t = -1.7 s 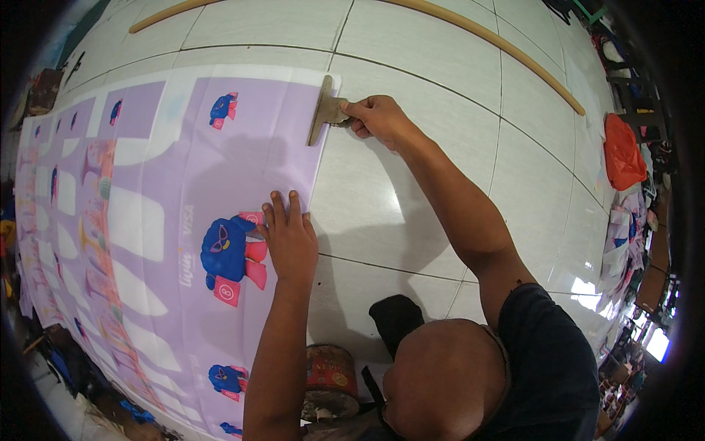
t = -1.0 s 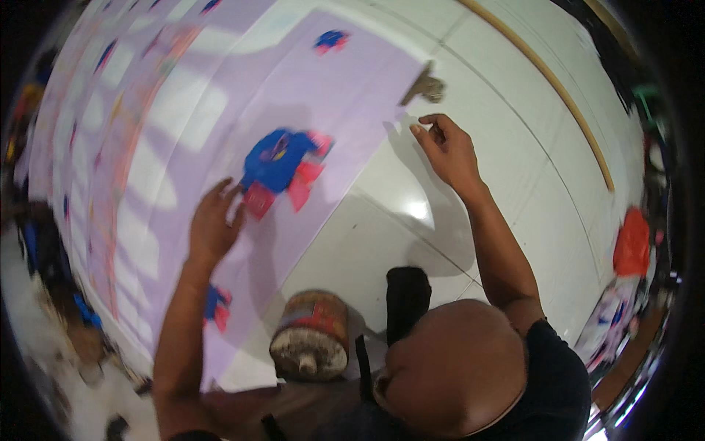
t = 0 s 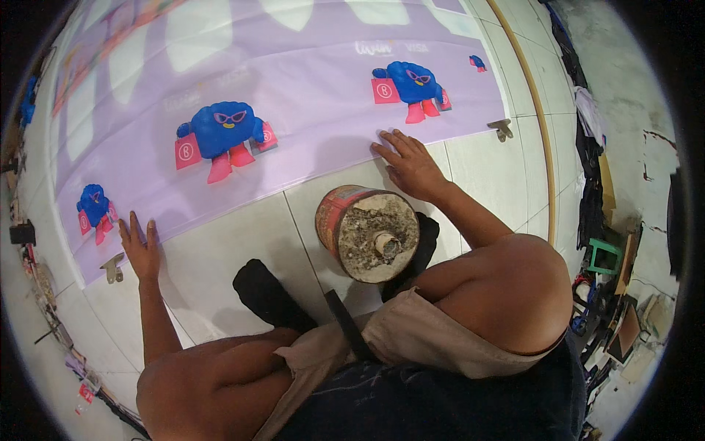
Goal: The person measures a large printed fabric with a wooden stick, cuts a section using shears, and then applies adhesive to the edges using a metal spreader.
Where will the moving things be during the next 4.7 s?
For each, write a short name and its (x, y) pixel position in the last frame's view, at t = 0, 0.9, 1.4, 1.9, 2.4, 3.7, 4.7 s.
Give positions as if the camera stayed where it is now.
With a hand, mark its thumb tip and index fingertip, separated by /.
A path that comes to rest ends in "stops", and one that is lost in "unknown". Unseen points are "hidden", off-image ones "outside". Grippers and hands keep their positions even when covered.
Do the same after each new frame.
rusty red tin can: (368, 233) (360, 231) (362, 172) (340, 114) (323, 118) stops
left hand: (151, 224)/(131, 211) (157, 229)/(135, 215) (159, 228)/(137, 215) (164, 223)/(140, 211) (95, 259)/(83, 252) (99, 258)/(86, 256) (104, 279)/(112, 283)
right hand: (393, 168)/(376, 144) (399, 259)/(395, 235) (384, 182)/(404, 162) (357, 108)/(380, 94) (283, 55)/(299, 35) (194, 195)/(180, 166) (201, 191)/(189, 159)

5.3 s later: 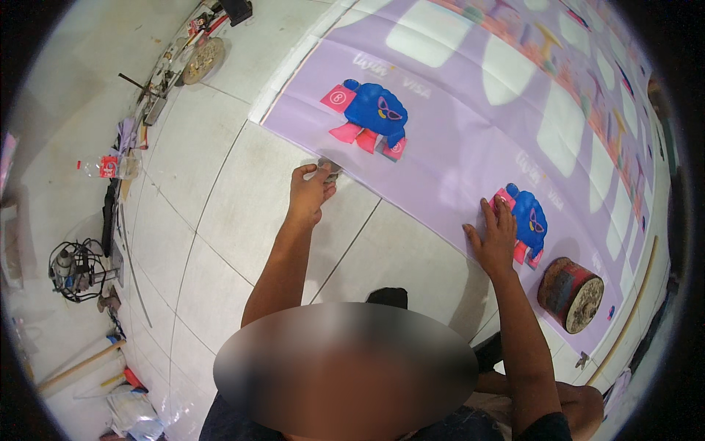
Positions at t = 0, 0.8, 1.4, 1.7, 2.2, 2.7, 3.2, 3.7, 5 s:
metal bulldog clip: (328, 170) (352, 176) (336, 162) (331, 167) (331, 167) (331, 167) (331, 167) (337, 165) (339, 168)
left hand: (328, 166)/(317, 167) (341, 184)/(326, 186) (326, 168)/(313, 173) (317, 170)/(298, 171) (295, 129)/(273, 111) (268, 130)/(252, 114) (306, 185)/(300, 198) (321, 170)/(321, 182) (336, 173)/(321, 179)
right hand: (469, 227)/(487, 200) (469, 227)/(487, 201) (469, 228)/(487, 202) (467, 229)/(486, 202) (565, 311)/(570, 275) (584, 370)/(593, 343) (589, 356)/(587, 324) (589, 356)/(586, 327) (331, 132)/(320, 121)

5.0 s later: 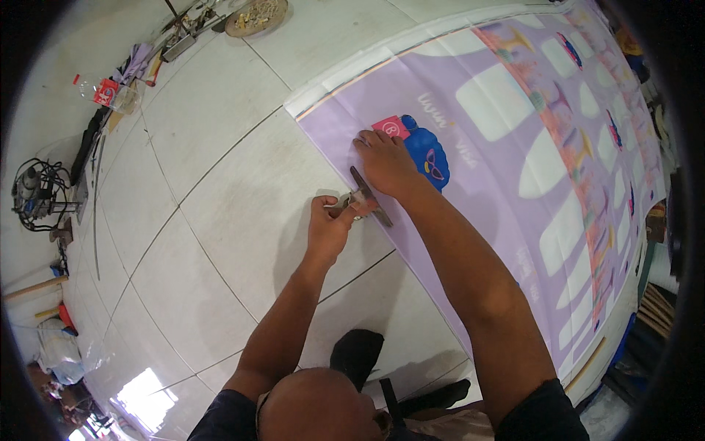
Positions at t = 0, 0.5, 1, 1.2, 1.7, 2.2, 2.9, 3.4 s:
left hand: (357, 205)/(336, 201) (355, 206)/(335, 203) (317, 212)/(293, 197) (336, 386)/(334, 341) outside unknown
right hand: (367, 160)/(359, 142) (366, 166)/(357, 144) (523, 301)/(521, 281) (542, 413)/(551, 397) outside unknown

